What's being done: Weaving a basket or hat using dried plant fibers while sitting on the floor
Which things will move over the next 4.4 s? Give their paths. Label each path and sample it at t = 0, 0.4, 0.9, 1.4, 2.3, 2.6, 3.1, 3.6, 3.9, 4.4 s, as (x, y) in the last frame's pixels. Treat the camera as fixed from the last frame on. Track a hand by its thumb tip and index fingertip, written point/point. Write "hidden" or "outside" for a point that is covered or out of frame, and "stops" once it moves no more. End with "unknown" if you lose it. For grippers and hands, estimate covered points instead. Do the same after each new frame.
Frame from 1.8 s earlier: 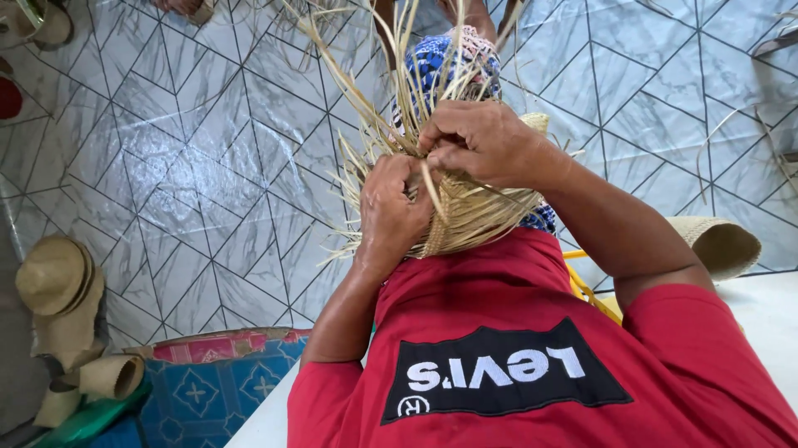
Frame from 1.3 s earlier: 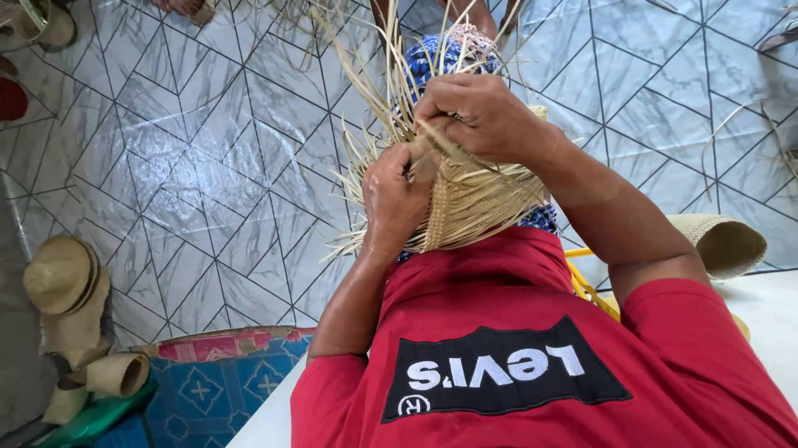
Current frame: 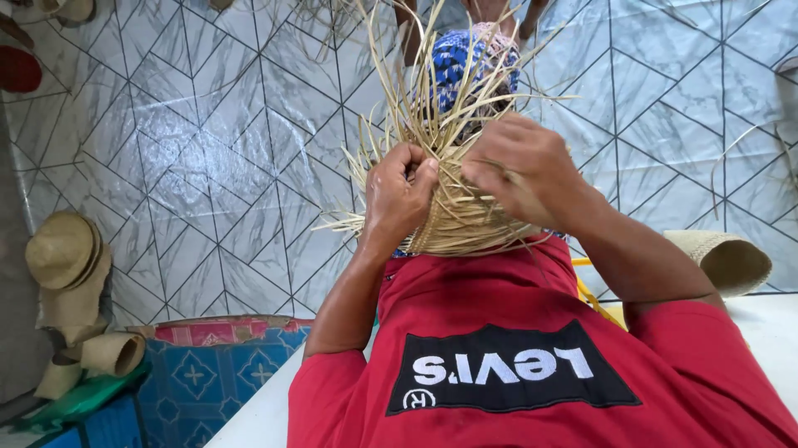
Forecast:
right hand: (465, 168)/(470, 175) (446, 162)/(463, 176) (453, 144)/(453, 138) (445, 146)/(453, 140) (441, 155)/(452, 146) (455, 194)/(463, 199) (455, 178)/(465, 171) (433, 176)/(462, 166) (435, 174)/(458, 174) (419, 138)/(434, 156)

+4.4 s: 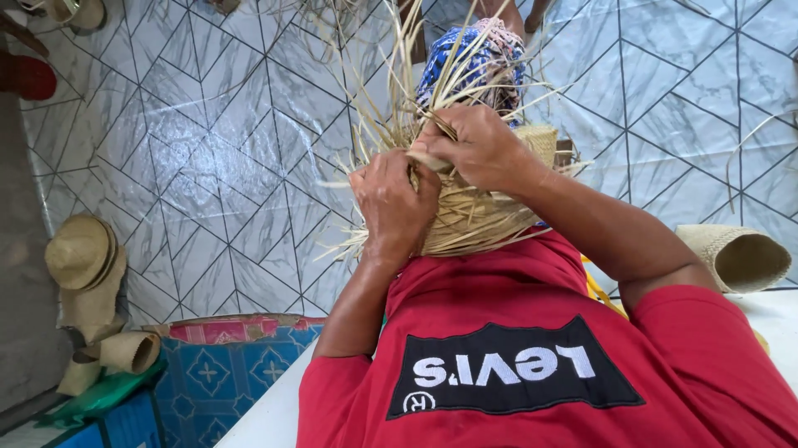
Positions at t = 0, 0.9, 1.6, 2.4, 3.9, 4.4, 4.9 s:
left hand: (428, 166)/(419, 168) (426, 161)/(423, 165) (426, 157)/(422, 179) (430, 146)/(432, 161) (413, 163)/(414, 156) (410, 156)/(413, 170) (425, 209)/(418, 183)
right hand: (416, 137)/(431, 155) (443, 134)/(451, 132) (425, 145)/(445, 141) (521, 171)/(526, 149) (442, 177)/(443, 132) (453, 126)/(466, 127) (488, 141)/(497, 146)

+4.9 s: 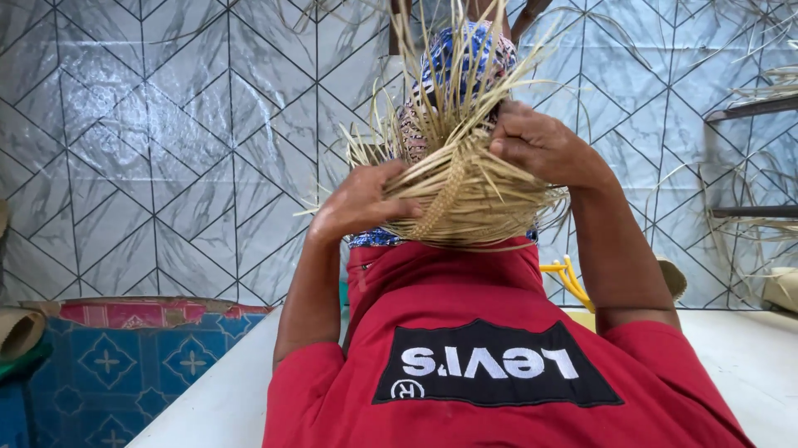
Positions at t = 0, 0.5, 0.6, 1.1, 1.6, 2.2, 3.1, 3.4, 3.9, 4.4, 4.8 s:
partly woven straw basket with loose strands: (469, 187) (489, 176) (492, 172) (507, 123) (510, 126) (511, 125) (494, 136) (479, 145) (471, 146) (484, 154) (490, 156)
left hand: (422, 205)/(413, 179) (440, 265)/(434, 253) (441, 249)/(432, 238) (472, 164)/(433, 110) (477, 187)/(444, 127) (486, 196)/(447, 132) (468, 234)/(444, 166) (464, 260)/(458, 203) (442, 214)/(446, 179) (493, 167)/(473, 142) (483, 144)/(469, 160)
right hand: (489, 147)/(495, 153) (552, 123)/(548, 134) (571, 128)/(566, 133) (582, 96)/(593, 93) (593, 90)/(599, 83) (592, 94)/(598, 88) (560, 113)/(557, 115) (531, 123)/(541, 127) (503, 138)/(521, 136) (487, 148)/(511, 136) (490, 166)/(502, 136)

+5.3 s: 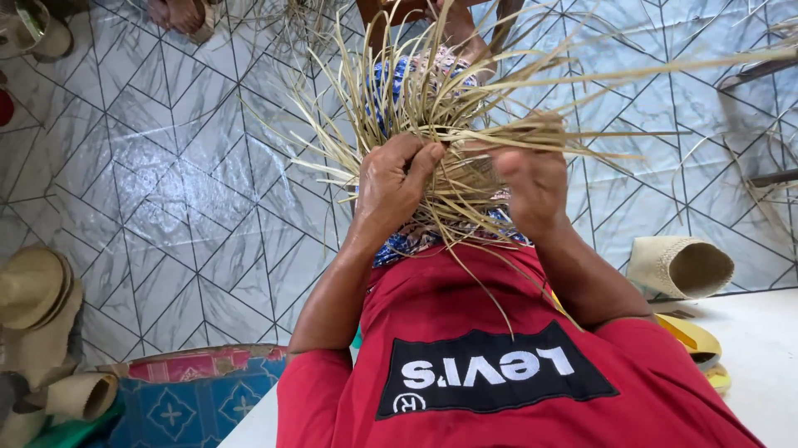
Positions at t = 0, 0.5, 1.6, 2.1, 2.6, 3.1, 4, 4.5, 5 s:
partly woven straw basket with loose strands: (455, 171) (457, 170) (466, 174) (477, 172) (462, 176) (453, 171) (445, 170) (453, 169) (456, 168)
left hand: (438, 142)/(433, 164) (427, 142)/(428, 161) (447, 140)/(443, 156) (448, 160)/(446, 159) (438, 151)/(437, 145) (420, 160)/(416, 156) (412, 162)/(418, 159) (421, 155)/(422, 157) (426, 153)/(421, 162)
right hand: (499, 155)/(483, 155) (460, 172)/(453, 163) (474, 161)/(467, 150) (404, 253)/(391, 236) (423, 201)/(455, 142) (442, 171)/(449, 140) (441, 143)/(441, 133) (433, 138)/(436, 126) (421, 120)/(430, 124)

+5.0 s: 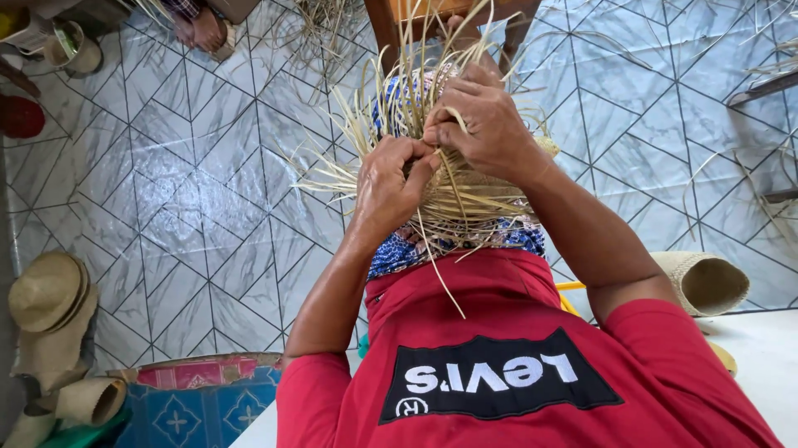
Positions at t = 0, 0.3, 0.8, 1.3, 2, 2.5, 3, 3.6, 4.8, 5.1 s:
partly woven straw basket with loose strands: (464, 174) (466, 180) (457, 183) (460, 185) (459, 186) (460, 186) (462, 185) (462, 185) (454, 196) (450, 198)
left hand: (434, 160)/(430, 169) (424, 165)/(422, 166) (422, 162)/(422, 164) (425, 165)/(423, 167) (428, 167)/(424, 169) (425, 165)/(420, 171) (425, 161)/(423, 163) (434, 168)/(426, 160) (421, 190)/(410, 186) (412, 188)/(406, 195)
right hand: (430, 129)/(438, 132) (418, 130)/(431, 130) (422, 175)/(429, 160) (425, 152)/(432, 147) (446, 151)/(447, 153) (430, 149)/(443, 146) (438, 153)/(445, 146) (433, 148)/(443, 142) (420, 186)/(433, 180) (428, 181)/(440, 182)

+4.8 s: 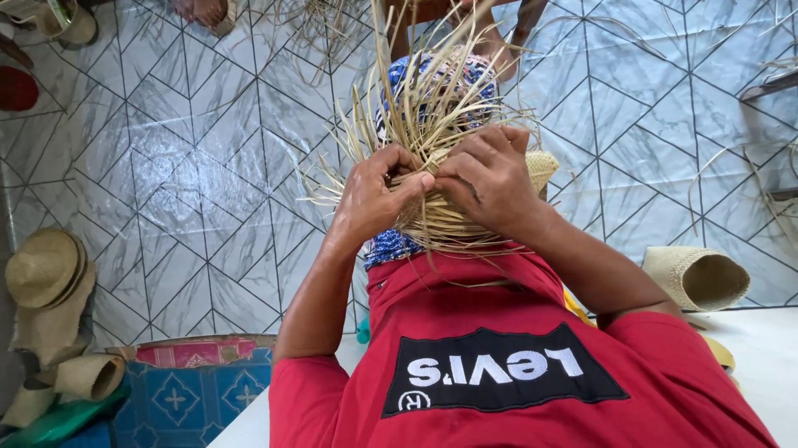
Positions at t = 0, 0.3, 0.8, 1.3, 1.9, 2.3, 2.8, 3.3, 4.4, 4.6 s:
left hand: (428, 182)/(415, 176) (418, 179)/(411, 186) (413, 169)/(413, 176) (433, 169)/(424, 166) (414, 170)/(411, 169) (407, 168)/(410, 162) (409, 166)/(410, 159) (406, 193)/(403, 189) (429, 205)/(424, 195) (428, 203)/(424, 193)
right hand: (428, 177)/(441, 172) (436, 173)/(448, 174) (420, 164)/(432, 153) (425, 140)/(423, 134) (441, 176)/(445, 178) (408, 196)/(441, 181) (427, 158)/(443, 157) (437, 173)/(445, 159) (485, 249)/(490, 195) (449, 216)/(438, 208)

